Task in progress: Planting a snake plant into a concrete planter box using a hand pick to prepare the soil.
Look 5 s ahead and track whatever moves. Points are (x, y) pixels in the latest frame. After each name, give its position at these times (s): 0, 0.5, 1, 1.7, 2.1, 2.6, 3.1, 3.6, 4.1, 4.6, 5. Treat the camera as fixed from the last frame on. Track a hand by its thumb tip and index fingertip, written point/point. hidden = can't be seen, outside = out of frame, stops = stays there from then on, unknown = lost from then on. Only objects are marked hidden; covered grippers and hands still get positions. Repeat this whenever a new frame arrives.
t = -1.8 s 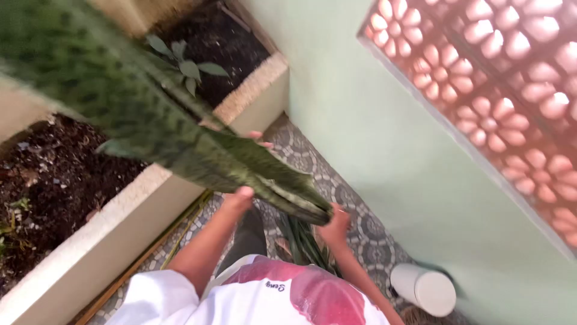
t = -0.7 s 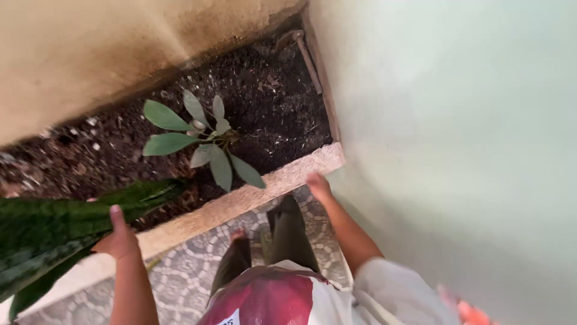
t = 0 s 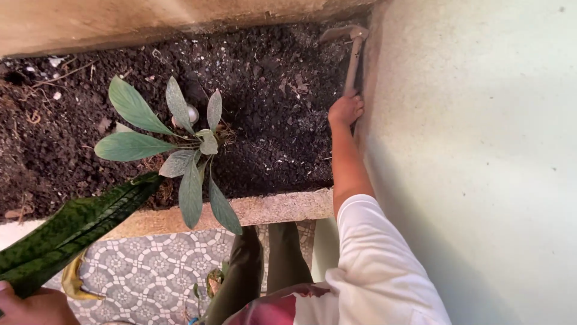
snake plant: (50, 246) (45, 252) (34, 239) (27, 240) (34, 231) (27, 232) (33, 221) (33, 217) (33, 223) (29, 224) (30, 226)
hand pick with wooden handle: (353, 63) (329, 132) (324, 113) (320, 159) (382, 95) (320, 151) (370, 94) (321, 167) (321, 136) (336, 164) (327, 121)
left hand: (24, 274)/(27, 264) (11, 284)/outside (13, 258)/outside (2, 254)/outside (3, 245)/outside (15, 245)/outside (9, 236)/outside (8, 229)/outside (5, 241)/outside (1, 234)/outside outside
right hand: (345, 101)/(361, 86) (318, 155)/(327, 154) (317, 136)/(330, 135) (311, 185)/(319, 188) (347, 125)/(356, 123) (308, 180)/(318, 178) (341, 128)/(351, 132) (311, 189)/(315, 191) (313, 156)/(320, 158) (326, 194)/(329, 199) (321, 148)/(335, 144)

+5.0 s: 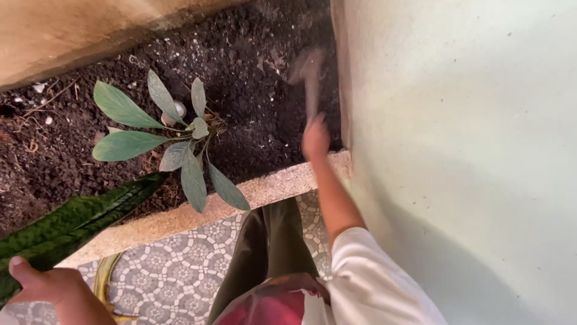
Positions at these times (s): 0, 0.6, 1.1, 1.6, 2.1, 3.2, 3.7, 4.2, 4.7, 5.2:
hand pick with wooden handle: (312, 88) (349, 96) (305, 110) (364, 59) (314, 138) (312, 139) (338, 67) (305, 158) (359, 54) (298, 154)
left hand: (19, 260)/outside (29, 245)/outside (25, 254)/outside (32, 252)/outside (39, 256)/(27, 249) (27, 256)/outside (23, 262)/(22, 260) (24, 254)/(11, 253) (24, 259)/(1, 264) (24, 255)/(1, 255)
right hand: (312, 117)/(325, 111) (334, 131)/(340, 136) (299, 139)/(306, 142) (349, 102)/(358, 103) (311, 168)/(314, 172) (304, 163)/(309, 167) (321, 102)/(325, 108) (300, 182)/(304, 181) (335, 87)/(337, 93) (297, 181)/(304, 180)

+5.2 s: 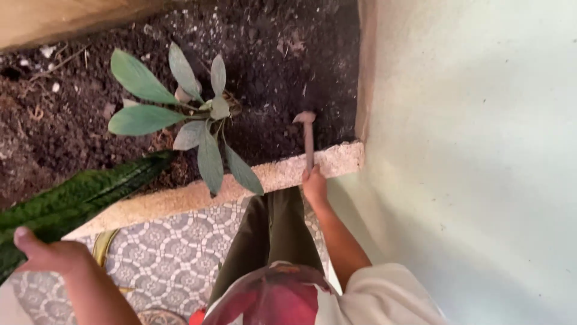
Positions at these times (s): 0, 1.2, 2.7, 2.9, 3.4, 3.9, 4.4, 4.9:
snake plant: (54, 209) (60, 206) (55, 210) (55, 208) (59, 209) (58, 213) (66, 213) (63, 213)
hand pick with wooden handle: (309, 140) (366, 73) (315, 121) (315, 127) (333, 83) (335, 115) (335, 90) (353, 102)
left hand: (28, 234)/(3, 233) (26, 228)/(25, 227) (37, 227)/(2, 227) (30, 225)/(9, 227) (32, 231)/outside (30, 229)/(5, 236) (37, 231)/(17, 232) (38, 231)/(3, 239)
right hand: (307, 167)/(314, 167) (346, 110)/(354, 102) (305, 147)/(311, 149) (310, 153)/(315, 156) (320, 105)/(327, 102) (330, 146)/(338, 149) (324, 116)/(331, 116) (343, 137)/(349, 137)

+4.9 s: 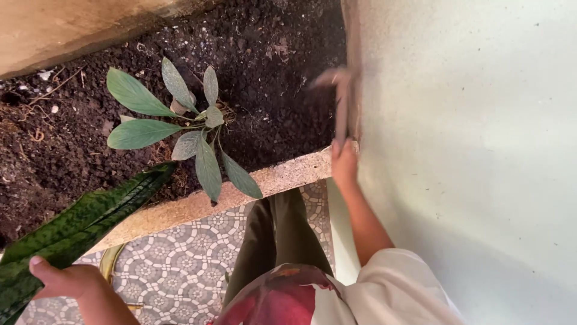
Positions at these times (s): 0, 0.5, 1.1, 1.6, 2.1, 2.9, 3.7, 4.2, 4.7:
snake plant: (63, 237) (62, 244) (62, 234) (60, 226) (70, 225) (82, 217) (83, 218) (84, 219) (78, 196)
hand pick with wooden handle: (342, 108) (326, 86) (357, 87) (319, 96) (377, 80) (338, 125) (317, 112) (397, 42) (313, 97)
left hand: (39, 256)/(4, 266) (31, 260)/(17, 276) (36, 254)/(2, 266) (17, 248)/(5, 252) (47, 245)/(16, 259) (57, 240)/(40, 250) unknown
right hand: (335, 142)/(342, 142) (320, 115)/(328, 115) (347, 128)/(353, 131) (314, 128)/(323, 128) (357, 115)/(362, 114) (331, 160)/(338, 156) (316, 147)/(323, 143) (368, 93)/(376, 88) (308, 132)/(313, 129)

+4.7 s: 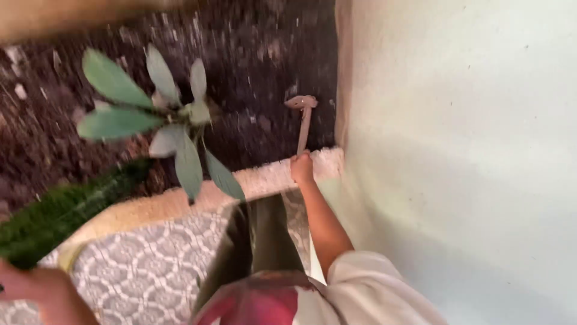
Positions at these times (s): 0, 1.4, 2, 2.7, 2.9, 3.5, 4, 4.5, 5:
snake plant: (43, 224) (48, 248) (40, 252) (34, 262) (35, 251) (37, 257) (41, 248) (43, 247) (50, 248)
hand pick with wooden handle: (305, 125) (427, 54) (342, 78) (303, 137) (393, 57) (316, 132) (317, 122) (346, 114) (313, 127)
left hand: outside (15, 282)/(7, 277) (14, 282)/outside (7, 283)/outside (8, 276)/outside outside (14, 278)/outside (17, 268)/outside (22, 272)/outside
right hand: (298, 158)/(303, 156) (384, 105)/(382, 102) (331, 123)/(332, 131) (307, 169)/(306, 169) (358, 113)/(352, 115) (318, 162)/(317, 167) (304, 136)/(305, 144) (340, 151)/(336, 162) (302, 148)/(303, 157)

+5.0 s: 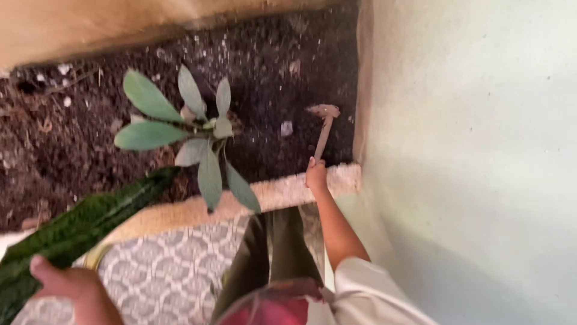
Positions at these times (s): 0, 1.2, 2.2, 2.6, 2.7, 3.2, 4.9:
snake plant: (65, 235) (41, 228) (101, 22) (112, 2) (121, 13) (101, 74) (128, 24)
hand pick with wooden handle: (325, 133) (327, 138) (342, 154) (334, 133) (336, 115) (324, 119) (388, 78)
left hand: (38, 255)/(7, 256) (26, 240)/outside (151, 22)/(89, 4) (190, 30)/(111, 16) (188, 49)/(91, 17) (86, 89)/(18, 86) (113, 9)/(84, 6)
right hand: (312, 153)/(312, 161) (318, 166)/(327, 169) (329, 181)/(326, 191) (329, 155)/(331, 164) (332, 149)/(337, 156) (319, 143)/(325, 144) (359, 114)/(362, 113)

